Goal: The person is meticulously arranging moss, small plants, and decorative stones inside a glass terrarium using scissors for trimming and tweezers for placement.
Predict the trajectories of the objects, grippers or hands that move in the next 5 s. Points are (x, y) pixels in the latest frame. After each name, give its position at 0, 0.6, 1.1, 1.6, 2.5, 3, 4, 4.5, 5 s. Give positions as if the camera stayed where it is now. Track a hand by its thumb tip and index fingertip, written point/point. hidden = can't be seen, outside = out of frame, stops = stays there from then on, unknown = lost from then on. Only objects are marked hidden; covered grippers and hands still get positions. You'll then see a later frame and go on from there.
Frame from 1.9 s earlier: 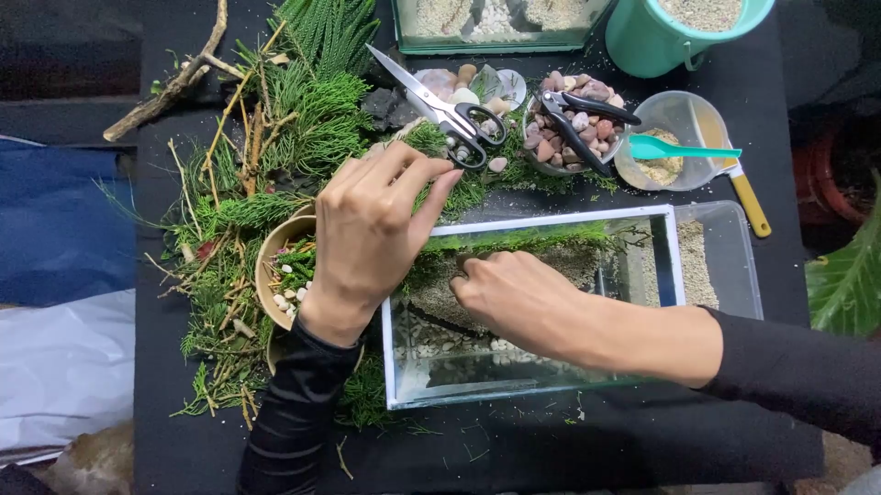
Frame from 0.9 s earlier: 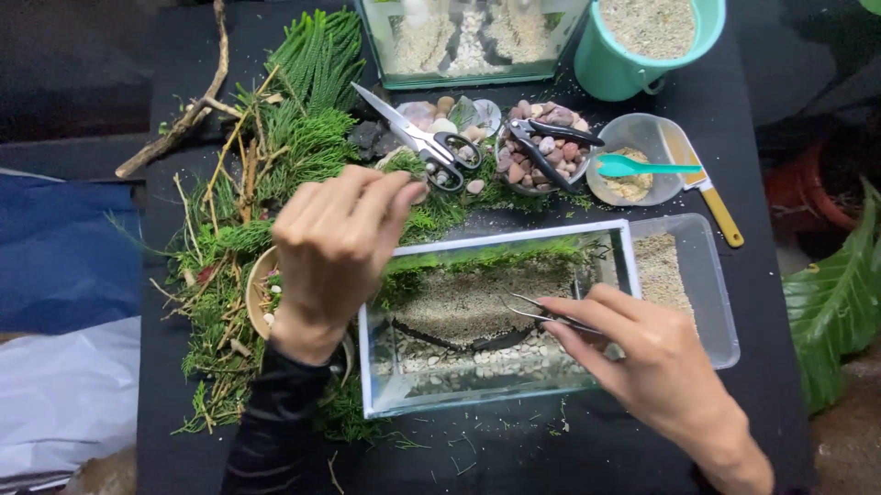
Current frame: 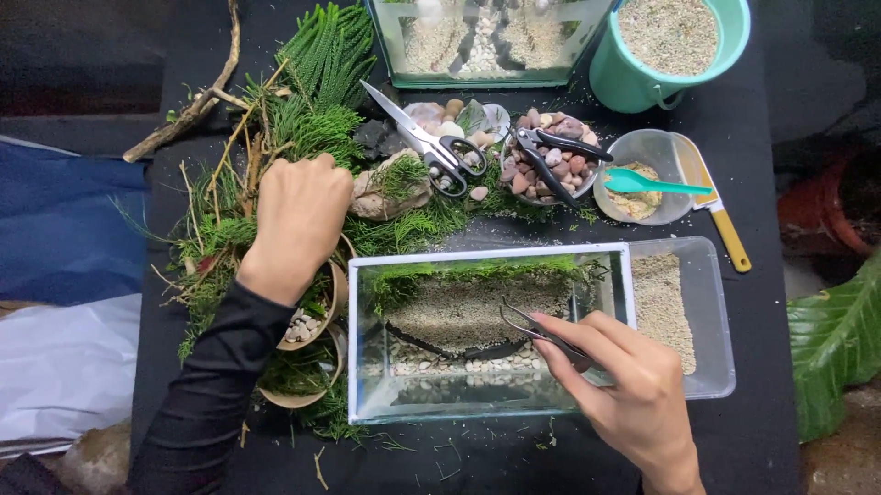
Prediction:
curved metal tweezers: (545, 333) (546, 333) (547, 338) (646, 162) hidden hidden hidden hidden hidden
green conifer sprig: (399, 177) (384, 176) (357, 162) (422, 153) (450, 158) (471, 179) (470, 184) (468, 180) (442, 153)
left hand: (333, 189)/(323, 215) (306, 180)/(312, 215) (308, 179)/(305, 182) (353, 161)/(350, 170) (378, 174)/(377, 191) (399, 177)/(398, 163) (405, 172)/(401, 181) (401, 175)/(399, 173) (370, 155)/(367, 176)
right hand: (539, 346)/(534, 315) (540, 347)/(535, 317) (538, 350)/(537, 322) (645, 182)/(652, 163) (663, 179)/(673, 166) (514, 178)/(515, 126) (480, 148)/(470, 137) (560, 165)/(558, 128) (554, 136)/(562, 109)

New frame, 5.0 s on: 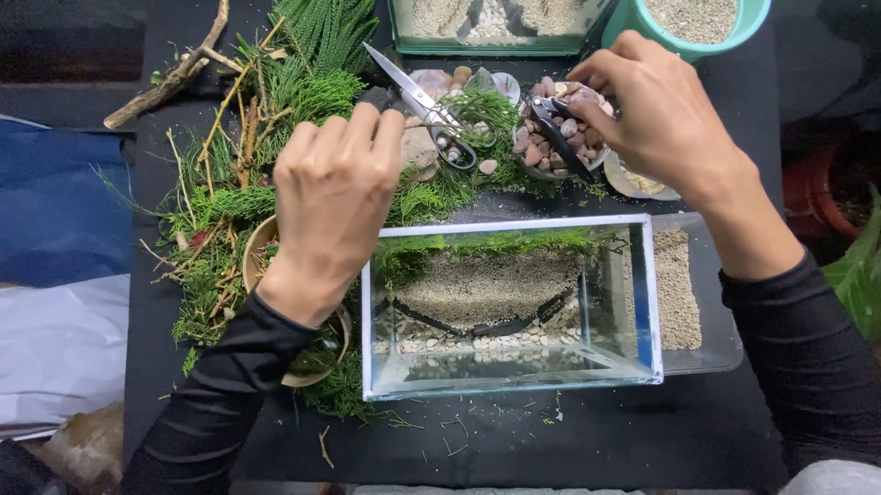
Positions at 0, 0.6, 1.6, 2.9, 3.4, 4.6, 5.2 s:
black-handled scissors: (434, 113) (423, 101) (462, 99) (569, 174) (556, 161) (538, 155) (555, 121)
green conifer sprig: (469, 113) (444, 116) (449, 119) (457, 147) (459, 150) (457, 158) (453, 151)
left hand: (382, 120)/(379, 143) (352, 126)/(354, 140) (347, 131)/(355, 134) (379, 140)/(373, 147) (382, 142)/(383, 138) (382, 146)/(383, 132) (376, 145)/(371, 140)
right hand: (571, 106)/(580, 77) (457, 153)/(462, 134) (494, 132)/(480, 92) (608, 224)/(568, 185) (590, 207)/(554, 170) (566, 217)/(545, 158) (589, 198)/(572, 122)

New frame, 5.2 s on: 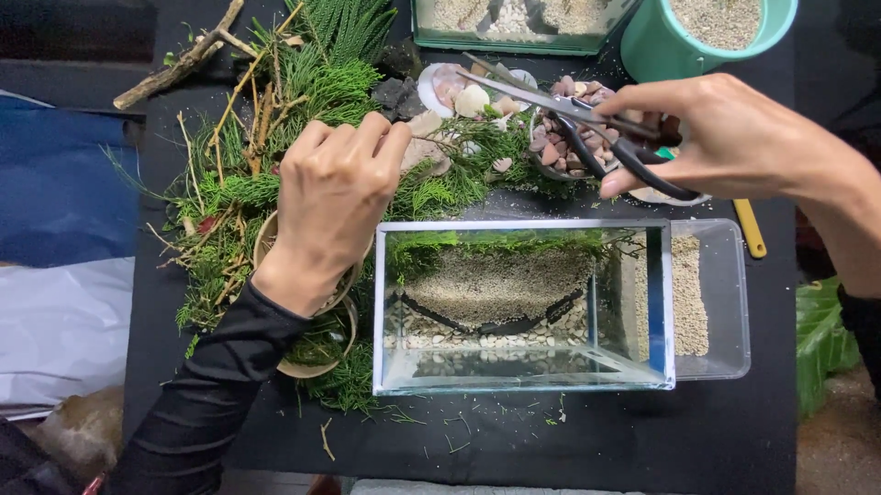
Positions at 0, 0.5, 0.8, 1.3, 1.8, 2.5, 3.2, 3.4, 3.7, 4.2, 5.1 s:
black-handled scissors: (585, 117) (589, 136) (605, 161) (599, 151) (603, 131) (573, 137) (600, 120) (593, 135) (588, 132) (589, 139) (590, 127)
left hand: (396, 135)/(392, 130) (394, 133)/(392, 134) (392, 132)/(389, 134) (393, 131)/(389, 135) (389, 131)/(387, 134) (398, 132)/(397, 131) (395, 129)/(391, 138) (394, 128)/(391, 140) (392, 121)/(389, 148) (400, 123)/(389, 141) (395, 123)/(389, 139)
right hand: (610, 197)/(595, 121) (619, 208)/(602, 131) (636, 227)/(613, 154) (624, 217)/(600, 144) (631, 196)/(609, 131) (605, 193)/(576, 127) (627, 196)/(606, 107) (623, 205)/(602, 127) (644, 164)/(601, 114) (618, 208)/(593, 129) (618, 200)/(597, 127)

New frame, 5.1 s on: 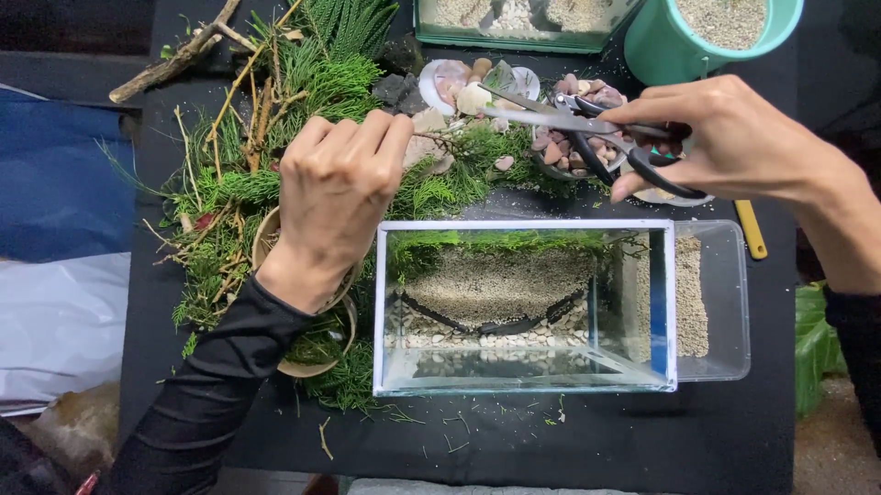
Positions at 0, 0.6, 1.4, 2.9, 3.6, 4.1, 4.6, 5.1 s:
black-handled scissors: (595, 127) (582, 138) (590, 135) (607, 139) (597, 145) (609, 128) (592, 132) (583, 131)
green conifer sprig: (471, 139) (472, 143) (470, 135) (470, 115) (467, 114) stops
left hand: (398, 120)/(391, 137) (403, 123)/(398, 132) (397, 122)/(389, 142) (381, 122)/(383, 144) (378, 121)/(380, 146) (383, 126)/(382, 142) stops
right hand: (621, 201)/(601, 127) (611, 189)/(589, 131) (614, 210)/(594, 130) (630, 208)/(609, 142) (624, 207)/(601, 157) (626, 207)/(610, 134) (611, 208)/(594, 131) (601, 201)/(586, 139)

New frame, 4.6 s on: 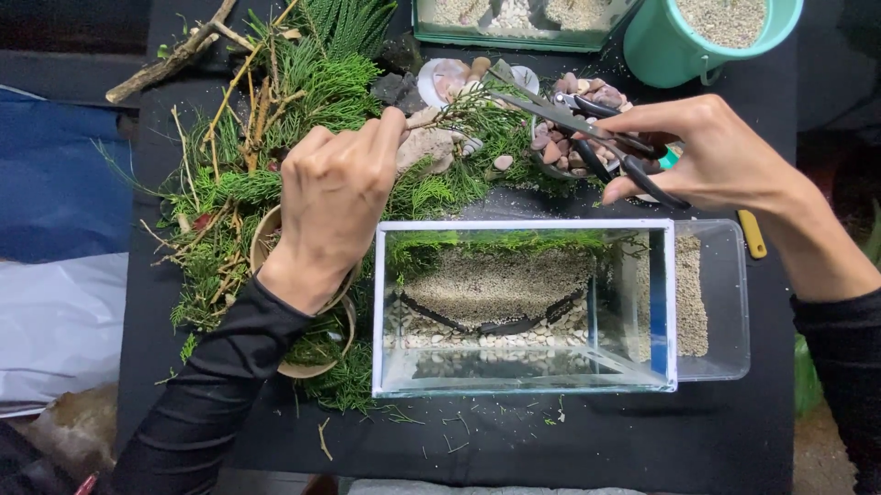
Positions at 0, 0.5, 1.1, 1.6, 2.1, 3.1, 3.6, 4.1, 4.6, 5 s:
green conifer sprig: (467, 109) (464, 109) (465, 129) (467, 127) (468, 134) (469, 124) (466, 120) (466, 116) stops
right hand: (611, 207)/(593, 130) (601, 201)/(586, 138) (602, 202)/(589, 143) (616, 210)/(595, 135) (602, 207)/(579, 143) (611, 210)/(590, 149) (615, 203)/(590, 139) (607, 206)/(594, 125) (614, 191)/(608, 123) (614, 209)/(596, 123)

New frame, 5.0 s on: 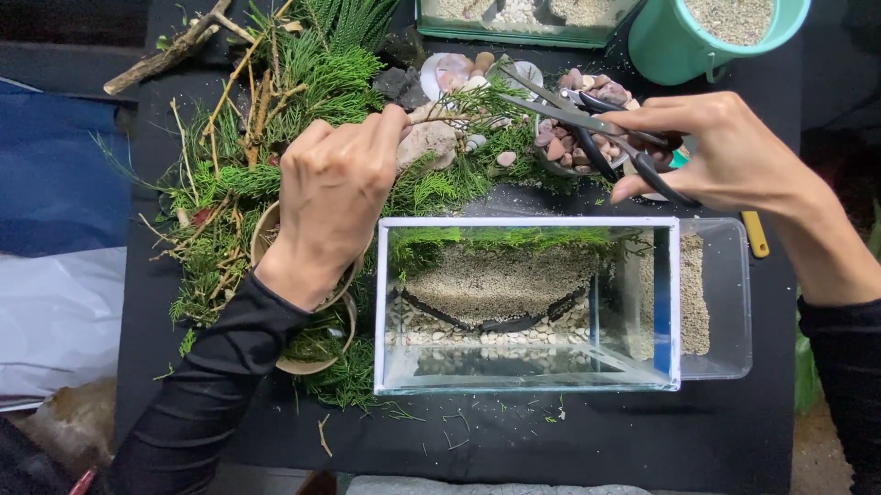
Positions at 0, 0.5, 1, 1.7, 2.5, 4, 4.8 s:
right hand: (618, 207)/(601, 120) (612, 189)/(602, 130) (612, 201)/(599, 114) (607, 187)/(600, 129) (603, 194)/(593, 123) (609, 200)/(597, 133) (605, 201)/(588, 136)

